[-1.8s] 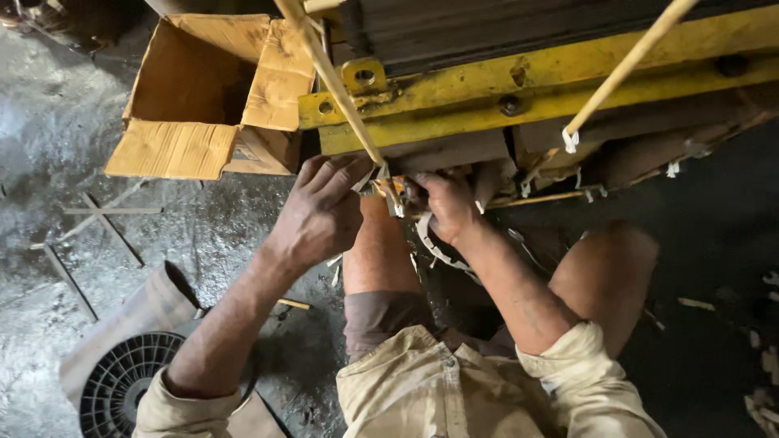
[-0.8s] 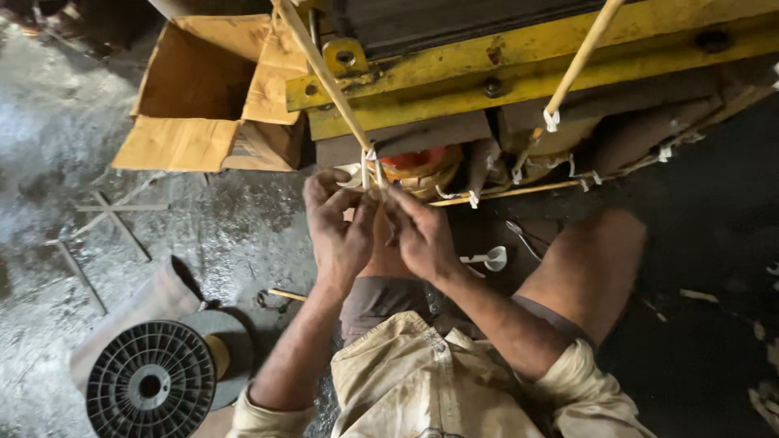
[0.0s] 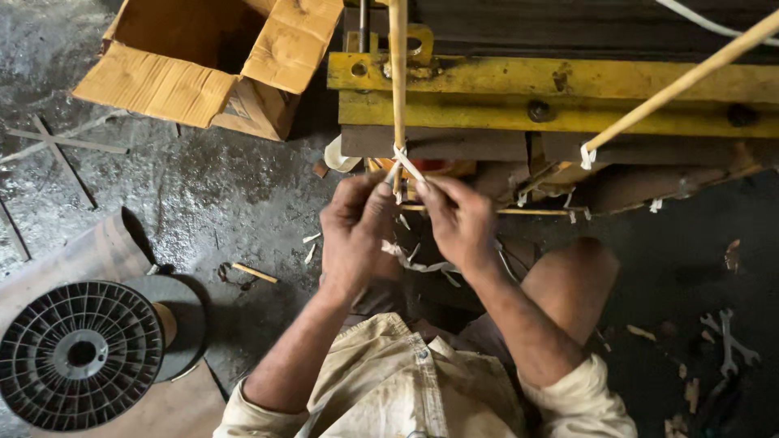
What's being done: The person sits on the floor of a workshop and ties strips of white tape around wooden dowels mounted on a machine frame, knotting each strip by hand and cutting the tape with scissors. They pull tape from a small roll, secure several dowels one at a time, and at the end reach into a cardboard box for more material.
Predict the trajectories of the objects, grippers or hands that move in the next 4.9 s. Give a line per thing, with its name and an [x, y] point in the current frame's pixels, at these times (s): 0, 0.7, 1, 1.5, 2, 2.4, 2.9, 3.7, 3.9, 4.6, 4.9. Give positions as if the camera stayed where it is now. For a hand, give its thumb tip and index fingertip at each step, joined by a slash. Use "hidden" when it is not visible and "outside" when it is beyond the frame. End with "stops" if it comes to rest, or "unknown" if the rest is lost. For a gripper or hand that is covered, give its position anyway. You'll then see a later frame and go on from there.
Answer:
strip of white tape: [402, 165] [399, 164] [396, 164] [394, 162] [400, 158] [399, 157] [399, 160] [398, 162] [401, 165] [421, 166] [410, 158]
left hand: [395, 190]/[393, 185] [402, 182]/[397, 184] [398, 186]/[392, 168] [396, 185]/[391, 176] [401, 170]/[404, 183] [405, 173]/[422, 178] [406, 182]/[416, 177] [397, 190]/[412, 186] [410, 194]/[420, 188] [409, 196]/[404, 189] [397, 193]/[388, 188]
right hand: [421, 186]/[418, 180] [417, 175]/[412, 167] [414, 173]/[419, 164] [422, 158]/[428, 160] [408, 178]/[431, 180] [419, 201]/[434, 197] [419, 199]/[423, 183] [417, 191]/[410, 171] [420, 190]/[409, 176] [439, 189]/[471, 181] [423, 161]/[453, 168]

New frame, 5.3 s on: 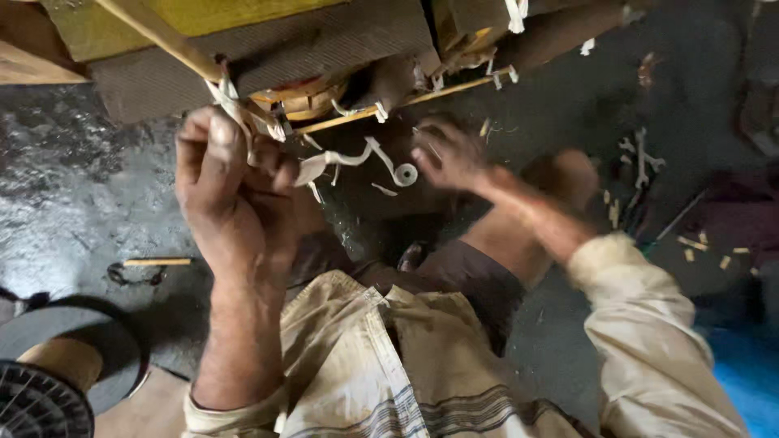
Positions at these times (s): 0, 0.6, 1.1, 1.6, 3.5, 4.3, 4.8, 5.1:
roll of white tape: [405, 175] [405, 175] [405, 175] [405, 175] outside outside hidden hidden
metal cutting pliers: [417, 152] [412, 146] [352, 115] [344, 102] hidden [436, 146] hidden hidden
strip of white tape: [231, 105] [211, 84] [213, 80] [204, 84] [209, 72] stops
left hand: [215, 126]/[221, 132] [205, 93]/[228, 130] [245, 111]/[245, 121] [258, 127]/[244, 104] [399, 227]/[322, 121] [353, 182]/[360, 139] [769, 249]/outside [386, 216]/[378, 150]
right hand: [406, 157]/[410, 140] [399, 155]/[408, 153] [359, 150]/[376, 136] [340, 142]/[357, 113] outside unknown

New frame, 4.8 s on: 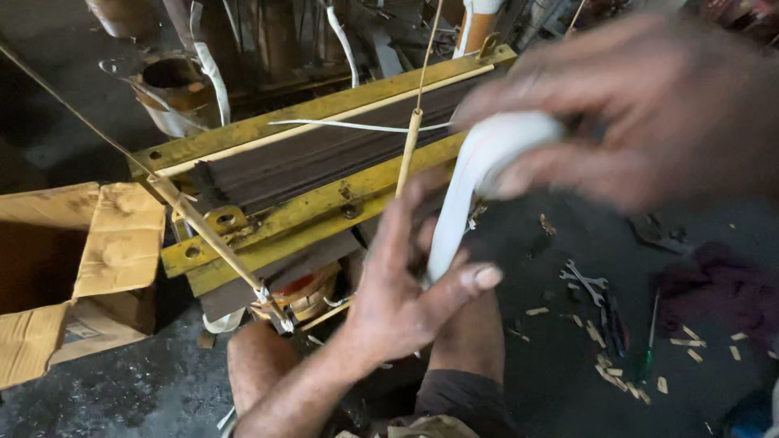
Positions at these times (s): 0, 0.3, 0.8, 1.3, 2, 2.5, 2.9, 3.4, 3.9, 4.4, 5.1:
roll of white tape: [511, 148] [503, 172] [491, 204] [456, 248] [420, 248] [410, 246] [401, 242] [407, 246] [392, 250] [393, 248] [379, 244]
left hand: [474, 288]/[432, 200] [382, 386]/[364, 333] [474, 291]/[400, 181] [461, 266]/[428, 187] [417, 267]/[373, 188] [410, 267]/[361, 178] [407, 264]/[362, 177] [410, 268]/[361, 175] [404, 271]/[352, 179] [393, 268]/[341, 179] [381, 263]/[321, 182]

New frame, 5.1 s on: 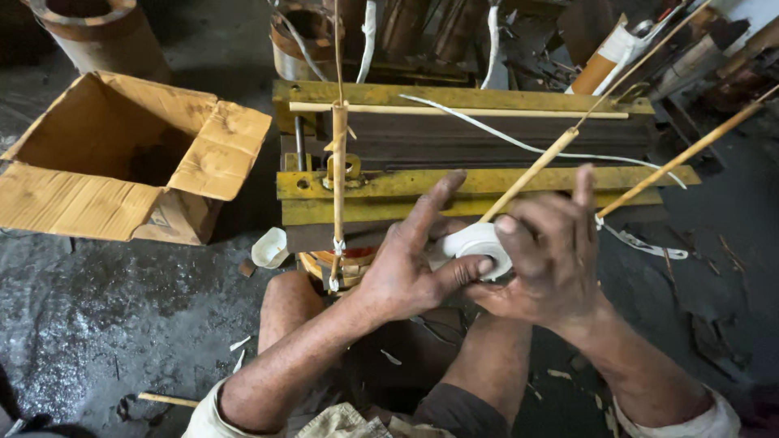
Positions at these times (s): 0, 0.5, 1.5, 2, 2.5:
roll of white tape: [477, 249] [455, 242] [423, 106] hidden hidden
left hand: [482, 268]/[453, 172] [474, 260]/[454, 167] [439, 261]/[406, 210] [331, 370]/[327, 354] [255, 346]/[254, 333]
right hand: [461, 280]/[496, 240] [452, 275]/[445, 266] [420, 129]/[430, 78] [434, 214]/[442, 181] [466, 357]/[469, 344]

